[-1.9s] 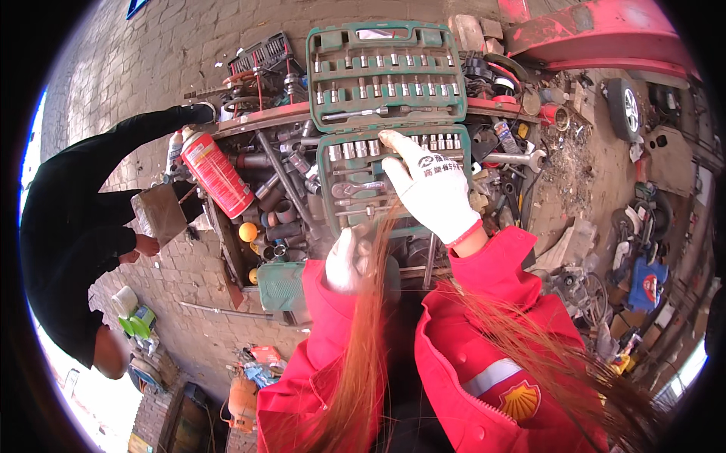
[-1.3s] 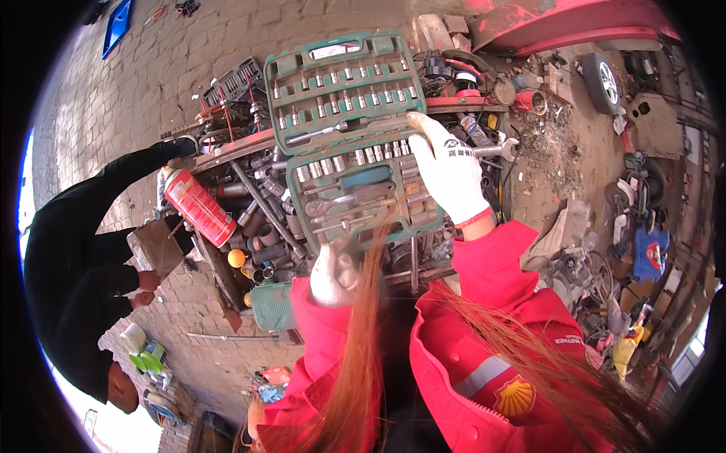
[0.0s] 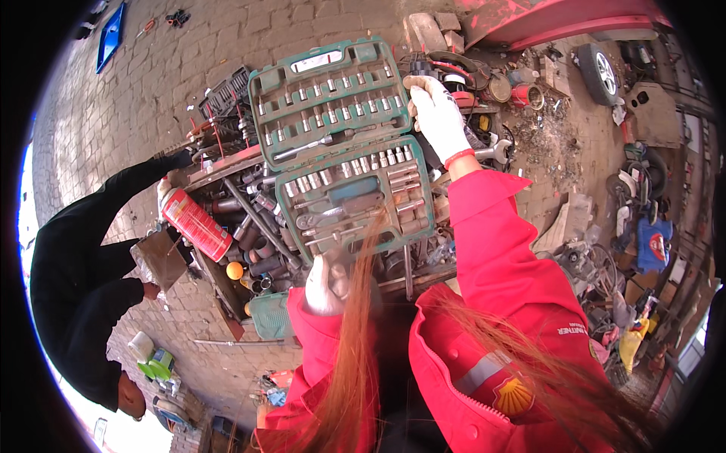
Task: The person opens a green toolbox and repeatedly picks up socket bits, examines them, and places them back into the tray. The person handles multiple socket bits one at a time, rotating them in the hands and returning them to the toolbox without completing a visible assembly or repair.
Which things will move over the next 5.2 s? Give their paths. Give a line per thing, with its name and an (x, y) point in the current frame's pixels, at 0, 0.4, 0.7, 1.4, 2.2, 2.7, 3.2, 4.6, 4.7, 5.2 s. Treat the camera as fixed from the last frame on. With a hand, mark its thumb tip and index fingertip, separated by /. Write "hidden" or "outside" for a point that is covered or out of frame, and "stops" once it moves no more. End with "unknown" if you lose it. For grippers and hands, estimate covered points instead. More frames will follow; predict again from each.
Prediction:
right hand: (417, 89)/(407, 83) (404, 70)/(402, 63) (396, 62)/(391, 53) (382, 56)/(379, 49) (404, 71)/(392, 55) (390, 49)/(390, 49) (394, 45)/(386, 46) (393, 44)/(395, 42) (385, 51)/(397, 42) (387, 54)/(401, 42)

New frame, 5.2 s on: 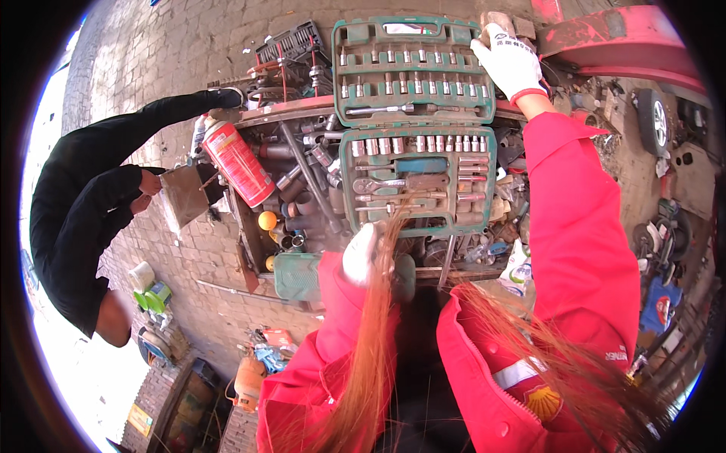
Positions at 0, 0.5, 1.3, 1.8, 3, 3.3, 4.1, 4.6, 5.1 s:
left hand: (366, 225)/(384, 225) (369, 226)/(385, 224) (399, 253)/(409, 240) (401, 257)/(407, 256) (396, 241)/(402, 257) (397, 243)/(404, 259) (386, 229)/(399, 228) stops
right hand: (475, 44)/(490, 36) (482, 51)/(494, 52) (408, 228)/(400, 221) (400, 236)/(394, 229) (407, 235)/(404, 226) (408, 234)/(405, 225) (478, 99)/(462, 89) (437, 83)/(432, 78) (437, 73)/(430, 74)

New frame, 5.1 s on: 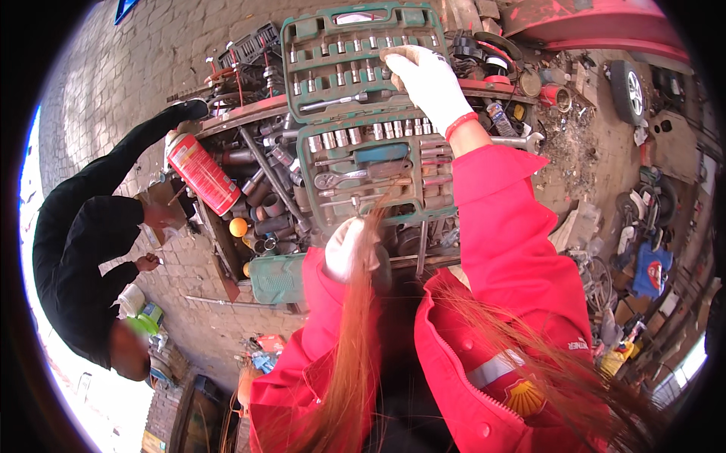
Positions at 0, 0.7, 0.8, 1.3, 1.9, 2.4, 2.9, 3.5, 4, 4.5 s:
chrome bit socket: (386, 71) (383, 141) (383, 154) (380, 226) (370, 250) (371, 254) stops
hollow steel socket: hidden (400, 191) (394, 219) (408, 230) (429, 247) (431, 250) (439, 252) (435, 259) stops
left hand: (355, 221)/(368, 219) (349, 226)/(367, 220) (346, 222)/(366, 223) (365, 237)/(369, 224) (369, 261)/(353, 232) (371, 268)/(353, 233) (379, 267)/(358, 233) (384, 268)/(364, 234) (370, 278)/(361, 246) (374, 273)/(359, 245)
right hand: (390, 59)/(385, 61) (369, 192)/(364, 187) (365, 221)/(359, 216) (400, 220)/(387, 211) (389, 244)/(386, 230) (391, 252)/(389, 238) (400, 253)/(398, 241) (394, 262)/(391, 241) (393, 266)/(387, 241) (390, 266)/(385, 241)

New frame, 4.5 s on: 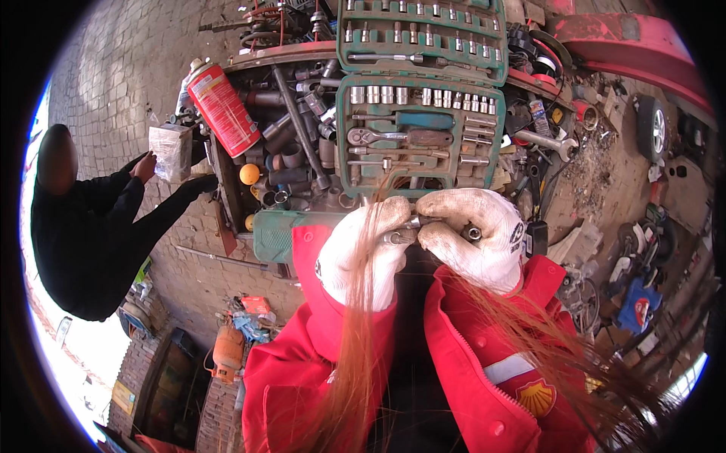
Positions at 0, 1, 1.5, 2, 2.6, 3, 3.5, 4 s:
chrome bit socket: (415, 222) (417, 216) hidden hidden hidden hidden (385, 153) (392, 146)
hollow steel socket: (473, 233) (470, 223) (456, 215) (469, 206) (467, 202) (464, 187) hidden hidden
left hand: (405, 241)/(396, 207) (407, 241)/(403, 210) (399, 223)/(399, 195) (415, 212)/(427, 175) (402, 210)/(411, 178) (402, 216)/(416, 203) (383, 161)/(393, 147) (392, 157)/(401, 150)
right hand: (425, 236)/(424, 208) (424, 226)/(425, 200) (417, 214)/(426, 192) (435, 200)/(447, 183) (435, 200)/(436, 182) (440, 191)/(433, 178) (474, 41)/(486, 46) (494, 34)/(494, 37)

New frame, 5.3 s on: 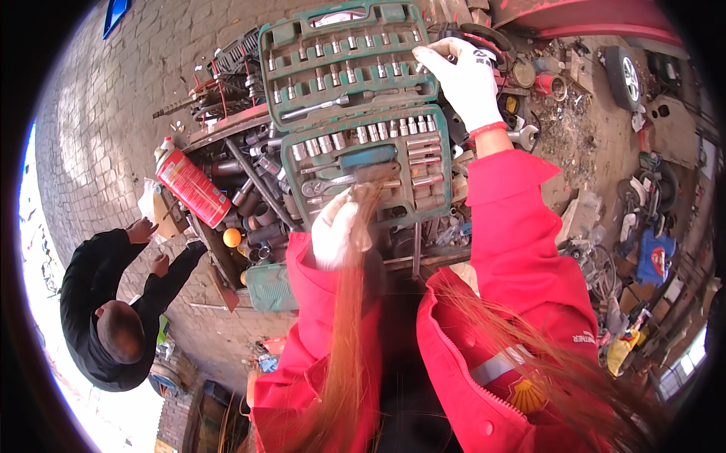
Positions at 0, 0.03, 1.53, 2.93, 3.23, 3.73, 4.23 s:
chrome bit socket: (353, 194) (353, 194) (353, 188) (354, 232) (351, 236) hidden hidden
chrome bit socket: (381, 70) (381, 70) hidden (360, 238) (362, 242) (363, 230) (374, 187)
hollow steel socket: hidden hidden hidden (424, 228) (432, 231) (422, 221) (427, 174)
left hand: (351, 205)/(360, 193) (351, 204)/(360, 192) (350, 197)/(360, 184) (360, 245)/(343, 209) (363, 252)/(342, 212) (352, 240)/(337, 205) (353, 219)/(342, 191)
right hand: (421, 57)/(426, 63) (413, 53)/(421, 58) (375, 63)/(387, 59) (384, 236)/(376, 218) (388, 240)/(386, 224) (379, 231)/(378, 206) (391, 175)/(393, 166)

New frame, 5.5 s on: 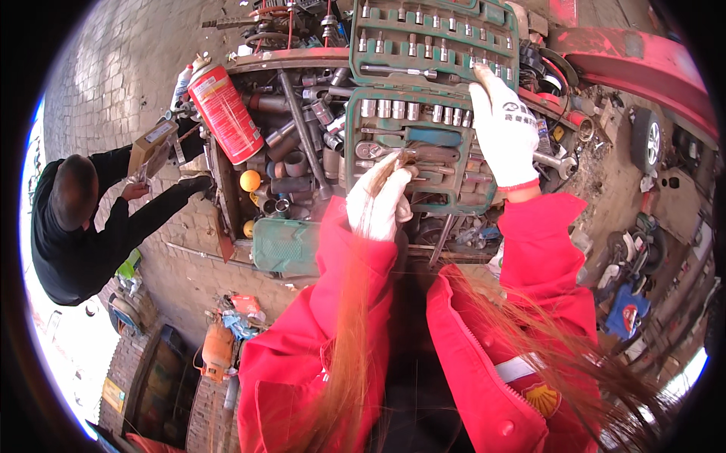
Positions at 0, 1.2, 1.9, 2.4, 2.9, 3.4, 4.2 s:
chrome bit socket: hidden (421, 211) (445, 193) (434, 205) (446, 191) (456, 179) (469, 181)
hollow steel socket: hidden (476, 190) (497, 184) (481, 192) (465, 199) (472, 197) (481, 194)
left hand: (403, 171)/(401, 155) (411, 218)/(425, 218) (364, 175)/(433, 173) (415, 207)/(435, 212) (411, 212)/(428, 217) (394, 203)/(406, 183) (391, 193)/(399, 177)
right hand: (473, 91)/(480, 71) (438, 193)/(431, 186) (467, 178)/(455, 177) (462, 185)/(442, 181) (441, 194)/(429, 191) (482, 163)/(464, 161) (491, 158)/(471, 150)

